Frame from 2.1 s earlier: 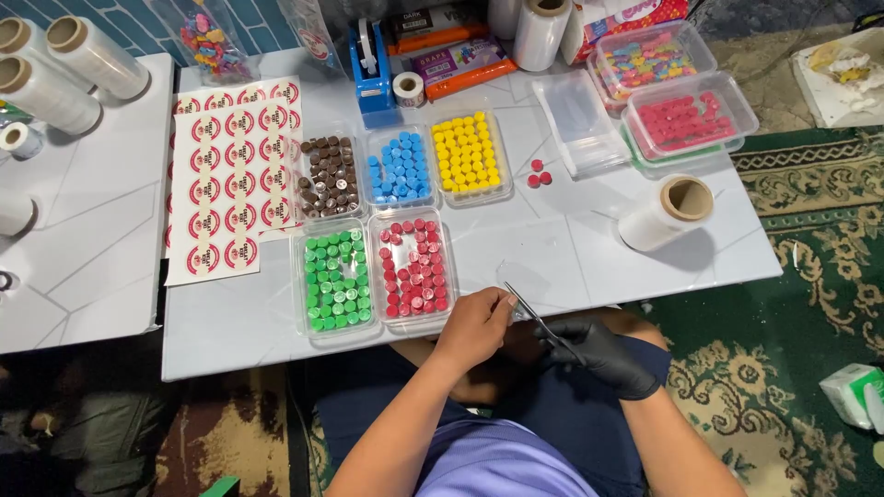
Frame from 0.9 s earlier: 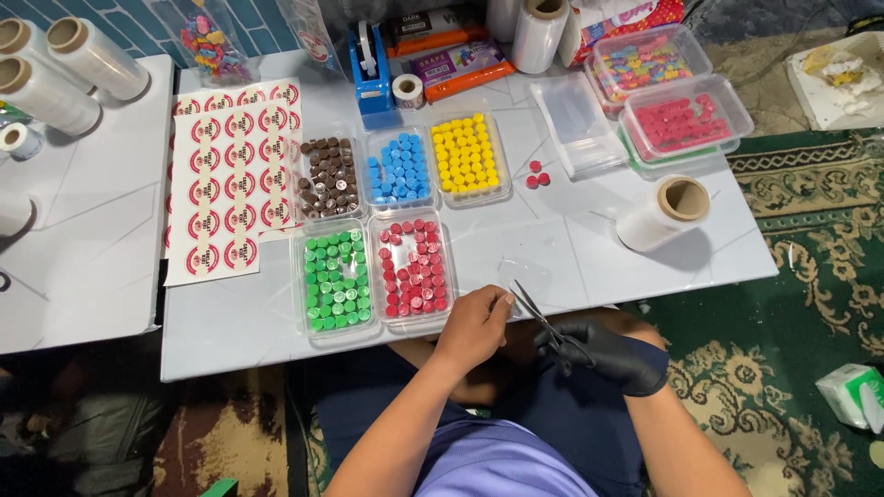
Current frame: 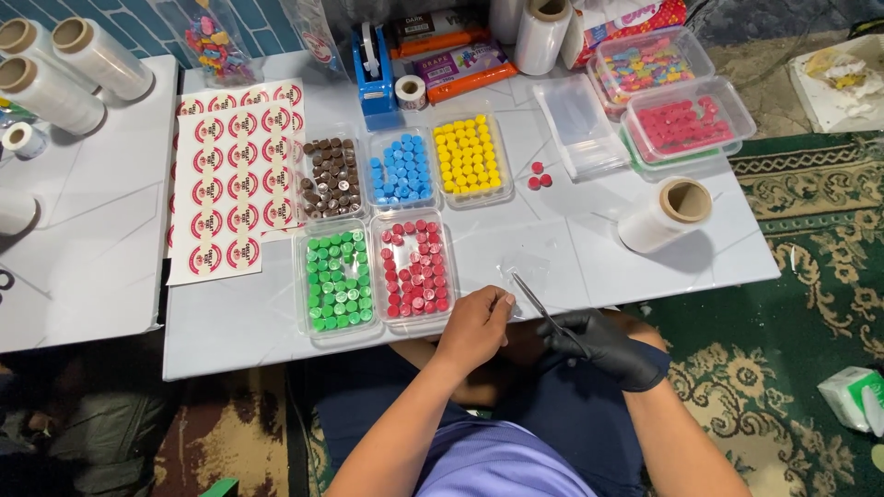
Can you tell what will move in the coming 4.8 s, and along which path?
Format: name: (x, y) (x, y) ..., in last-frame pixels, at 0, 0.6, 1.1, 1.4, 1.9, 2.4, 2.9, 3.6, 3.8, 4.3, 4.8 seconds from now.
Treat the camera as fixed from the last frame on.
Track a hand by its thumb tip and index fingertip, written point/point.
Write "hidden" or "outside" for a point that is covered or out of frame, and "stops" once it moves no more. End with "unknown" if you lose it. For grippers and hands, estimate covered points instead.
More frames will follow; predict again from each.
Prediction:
black-handled scissors: (546, 315) (546, 321) (538, 319) (541, 316) (594, 270) (596, 254) (593, 246) stops
green candy in clear plastic wrap: hidden hidden hidden hidden (488, 325) (482, 331) (478, 337) (481, 351) (489, 363) (490, 363) (483, 357)
left hand: (507, 296)/(512, 311) (507, 297)/(513, 312) (507, 298)/(514, 313) (505, 300)/(516, 313) (486, 322)/(499, 320) (476, 335)/(493, 327) (474, 339)/(490, 330) (476, 355)/(495, 347) (486, 365)/(503, 363) (490, 364)/(492, 376) (485, 360)/(495, 354)
right hand: (544, 340)/(537, 333) (557, 343)/(536, 357) (540, 349)/(534, 342) (543, 347)/(535, 340) (567, 309)/(595, 279) (578, 287)/(618, 262) (582, 283)/(618, 278) (571, 277)/(567, 263) (517, 340)/(490, 325) (491, 347)/(485, 349) (487, 355)/(484, 348)

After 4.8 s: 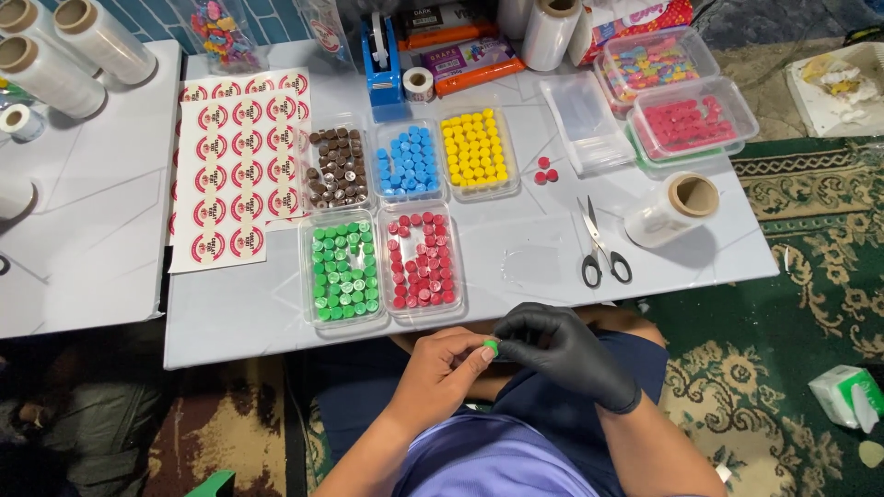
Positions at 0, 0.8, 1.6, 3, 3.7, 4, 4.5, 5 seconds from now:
green candy in clear plastic wrap: (490, 348) (483, 331) (486, 332) (480, 326) (475, 324) (479, 328) stops
left hand: (493, 350)/(502, 346) (483, 336)/(492, 339) (488, 336)/(497, 335) (478, 329)/(487, 330) (477, 330)/(479, 321) (485, 337)/(487, 327) (494, 353)/(488, 339) (473, 338)/(482, 335)
right hand: (495, 346)/(492, 339) (507, 324)/(490, 303) (494, 331)/(492, 333) (515, 341)/(513, 307) (499, 337)/(500, 346) (497, 345)/(494, 347) (501, 360)/(485, 342) (523, 369)/(488, 345)

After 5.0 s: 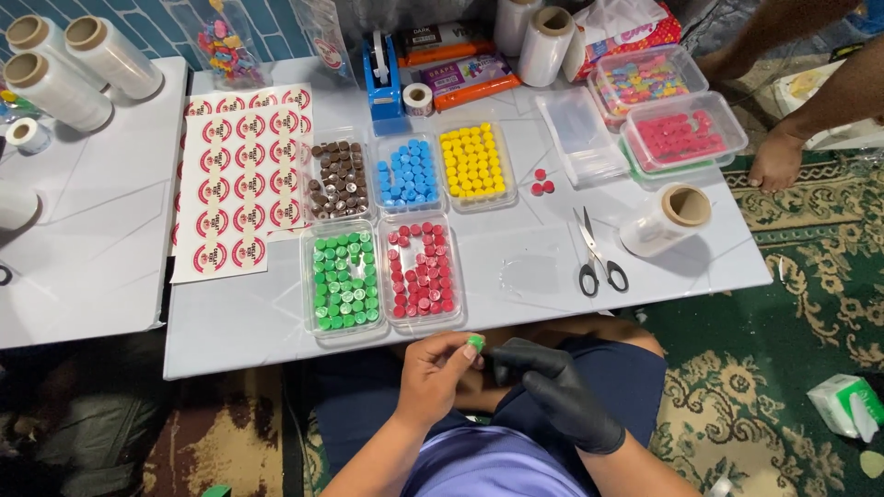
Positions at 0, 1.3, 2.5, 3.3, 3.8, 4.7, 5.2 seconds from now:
left hand: (474, 346)/(482, 342) (486, 351)/(490, 349) (465, 354)/(494, 358) (482, 346)/(484, 355) (486, 348)/(483, 353) (475, 339)/(477, 350) (484, 345)/(481, 335)
right hand: (523, 375)/(489, 352) (499, 355)/(497, 354) (495, 362)/(491, 351) (489, 363)/(490, 357) stops

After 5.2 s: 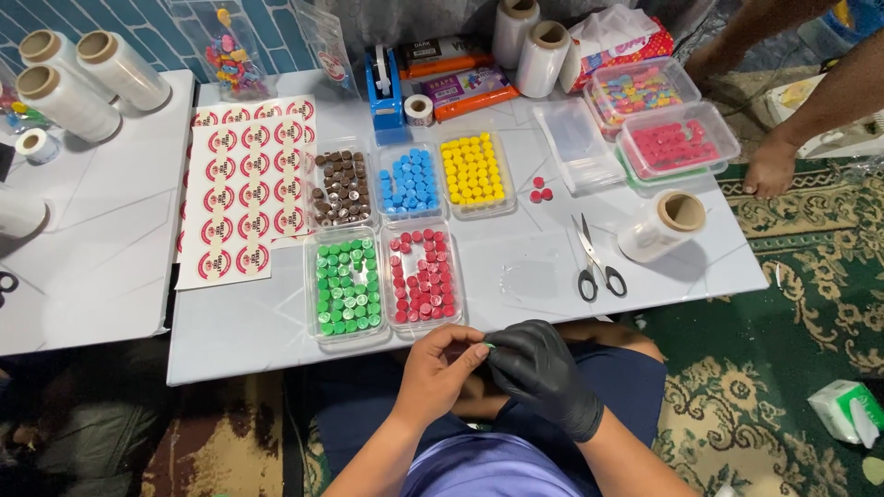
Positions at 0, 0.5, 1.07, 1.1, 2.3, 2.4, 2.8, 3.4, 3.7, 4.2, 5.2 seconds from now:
green candy in clear plastic wrap: (489, 347) (480, 348) (491, 343) (491, 341) (487, 365) (488, 365) (492, 365) (487, 362) (487, 364) (475, 354) (491, 362)
left hand: (486, 350)/(483, 339) (473, 335)/(475, 352) (494, 358)/(495, 336) (495, 358)/(497, 337) (486, 373)/(488, 356) (490, 373)/(489, 356) (494, 372)/(494, 362) (490, 369)/(490, 363) (495, 373)/(494, 373) (482, 364)/(480, 364) (494, 374)/(495, 363)
right hand: (490, 362)/(485, 351) (484, 361)/(481, 350) (495, 362)/(494, 342) (496, 363)/(494, 342) (497, 371)/(493, 364) (499, 367)/(495, 364) (502, 364)/(503, 366) (504, 373)/(499, 373) (502, 372)/(496, 372) (494, 377)/(484, 363) (498, 372)/(498, 368)

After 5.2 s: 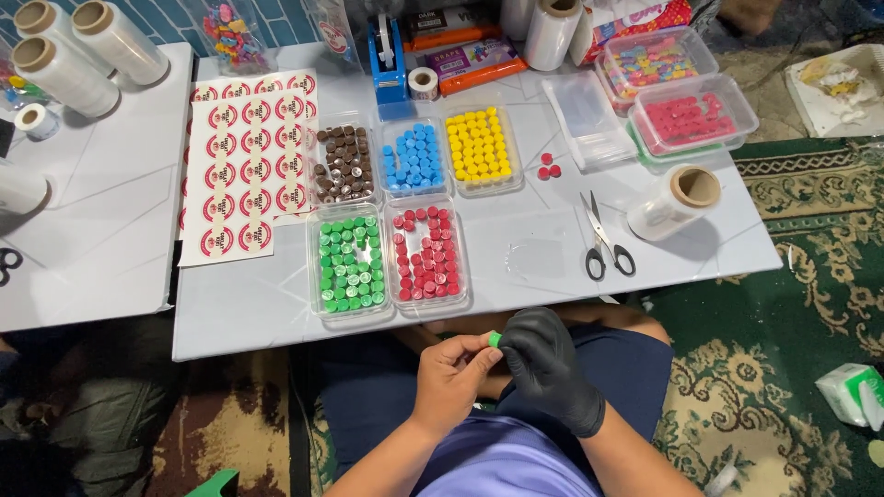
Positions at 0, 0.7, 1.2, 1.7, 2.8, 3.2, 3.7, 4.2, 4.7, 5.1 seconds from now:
green candy in clear plastic wrap: (495, 340) (493, 352) (491, 363) (493, 369) (488, 350) (489, 358) (488, 365) (491, 364) stops
left hand: (497, 352)/(499, 340) (490, 360)/(493, 352) (495, 371)/(488, 360) (496, 375)/(490, 369) (489, 355)/(482, 349) (492, 365)/(487, 361) stops
right hand: (502, 349)/(501, 345) (493, 359)/(496, 346) (498, 368)/(494, 356) (508, 375)/(497, 369) (497, 355)/(495, 349) (502, 356)/(506, 364) (508, 361)/(506, 351) (499, 362)/(499, 356) (501, 356)/(504, 356) (509, 358)/(514, 370)

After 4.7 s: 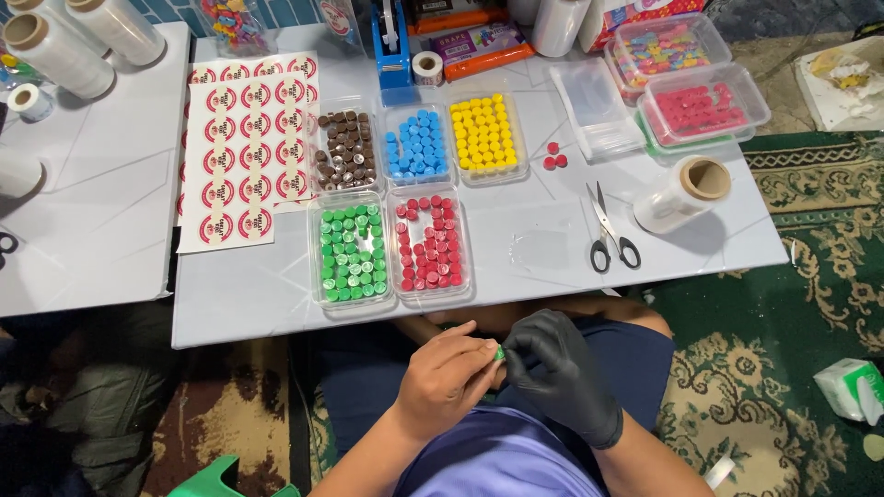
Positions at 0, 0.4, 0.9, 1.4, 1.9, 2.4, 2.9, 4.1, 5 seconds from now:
green candy in clear plastic wrap: (499, 355) (497, 352) (483, 352) (495, 351) (496, 346) (494, 343) hidden (474, 330) (480, 333)
left hand: (500, 359)/(495, 354) (498, 359)/(490, 354) (488, 356)/(482, 351) (487, 362)/(493, 344) (486, 345)/(488, 349) (482, 337)/(483, 352) (495, 344)/(499, 345) (475, 335)/(468, 322) (484, 343)/(473, 326)
right hand: (504, 349)/(508, 349) (513, 351)/(517, 363) (500, 358)/(494, 343) (495, 359)/(494, 342) (491, 353)/(490, 339) (489, 345)/(493, 335) (495, 343)/(491, 328) (482, 345)/(489, 315) (494, 341)/(495, 348)

